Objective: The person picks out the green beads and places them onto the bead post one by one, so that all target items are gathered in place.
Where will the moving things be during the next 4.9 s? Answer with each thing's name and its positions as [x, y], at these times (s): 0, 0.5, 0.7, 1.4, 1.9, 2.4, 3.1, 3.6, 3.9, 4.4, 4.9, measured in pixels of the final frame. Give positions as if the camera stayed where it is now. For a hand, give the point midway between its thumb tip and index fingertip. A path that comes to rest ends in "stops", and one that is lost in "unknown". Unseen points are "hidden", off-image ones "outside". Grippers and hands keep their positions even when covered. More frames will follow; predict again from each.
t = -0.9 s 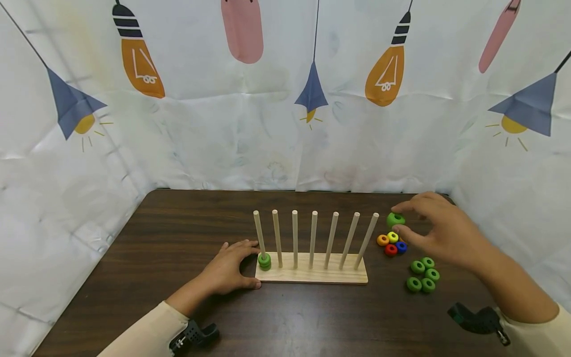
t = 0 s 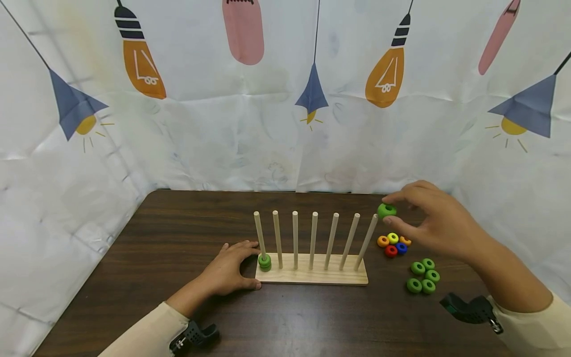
green wooden bead: [386, 210] [376, 211] [373, 211] [362, 210] [354, 210] [346, 210] [336, 209] [327, 209] [321, 209] [316, 209] [307, 209]
right hand: [379, 216] [369, 217] [366, 216] [355, 216] [347, 215] [338, 216] [327, 214] [318, 214] [312, 214] [306, 213] [296, 213]

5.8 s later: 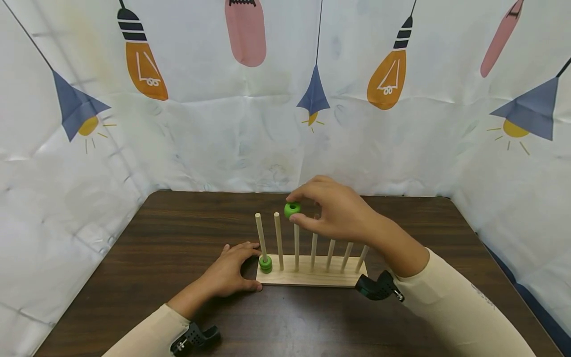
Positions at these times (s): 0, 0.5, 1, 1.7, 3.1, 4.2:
green wooden bead: [293, 209] [284, 209] [275, 209] [263, 209] [265, 256] [265, 256]
right hand: [282, 213] [273, 213] [264, 212] [251, 213] [303, 217] [399, 229]

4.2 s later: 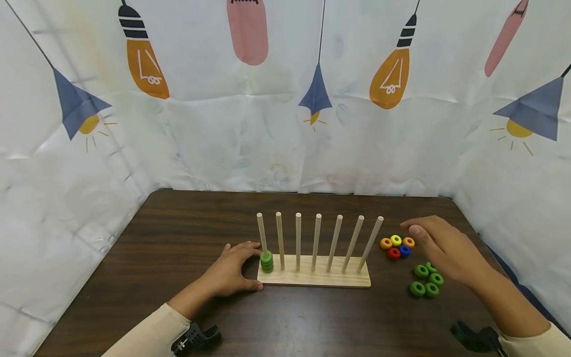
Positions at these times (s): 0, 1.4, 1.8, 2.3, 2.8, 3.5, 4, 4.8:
green wooden bead: [421, 271] [421, 269] [419, 260] [413, 249] [406, 238] [402, 226] [401, 220] [392, 213]
right hand: [401, 229] [412, 274] [411, 266] [404, 252] [398, 242] [395, 231] [393, 226] [384, 219]

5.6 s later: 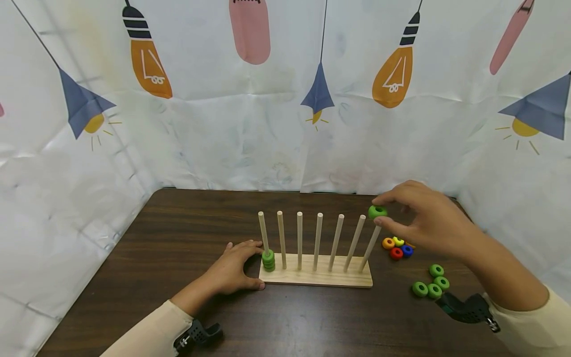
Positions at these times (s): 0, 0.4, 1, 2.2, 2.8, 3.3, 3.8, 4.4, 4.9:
green wooden bead: [377, 212] [369, 212] [357, 212] [334, 212] [325, 211] [316, 211] [307, 211] [297, 210] [287, 208]
right hand: [371, 218] [361, 218] [349, 218] [324, 218] [315, 217] [307, 217] [296, 216] [285, 215] [274, 213]

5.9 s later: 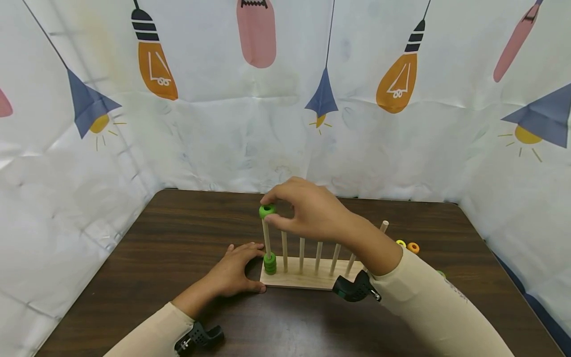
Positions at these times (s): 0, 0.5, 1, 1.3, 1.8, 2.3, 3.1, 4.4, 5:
green wooden bead: [267, 211] [264, 231] [269, 254] stops
green wooden bead: [442, 274] [442, 274] [442, 274] [442, 274] [442, 274] [442, 274] [438, 275] [425, 259] [417, 248]
right hand: [255, 215] [253, 217] [295, 211] [330, 206] [380, 209] [410, 230] [429, 275] [417, 266] [408, 254]

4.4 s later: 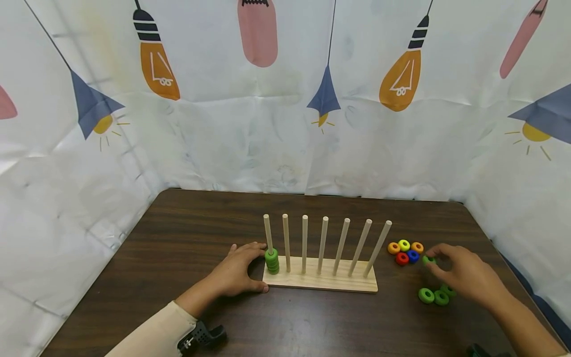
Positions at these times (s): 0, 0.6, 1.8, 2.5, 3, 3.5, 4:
green wooden bead: [429, 260] [420, 249] [415, 227] [407, 220] [399, 218] [387, 217] [375, 218]
right hand: [421, 266] [412, 254] [409, 232] [399, 224] [391, 223] [379, 222] [368, 224]

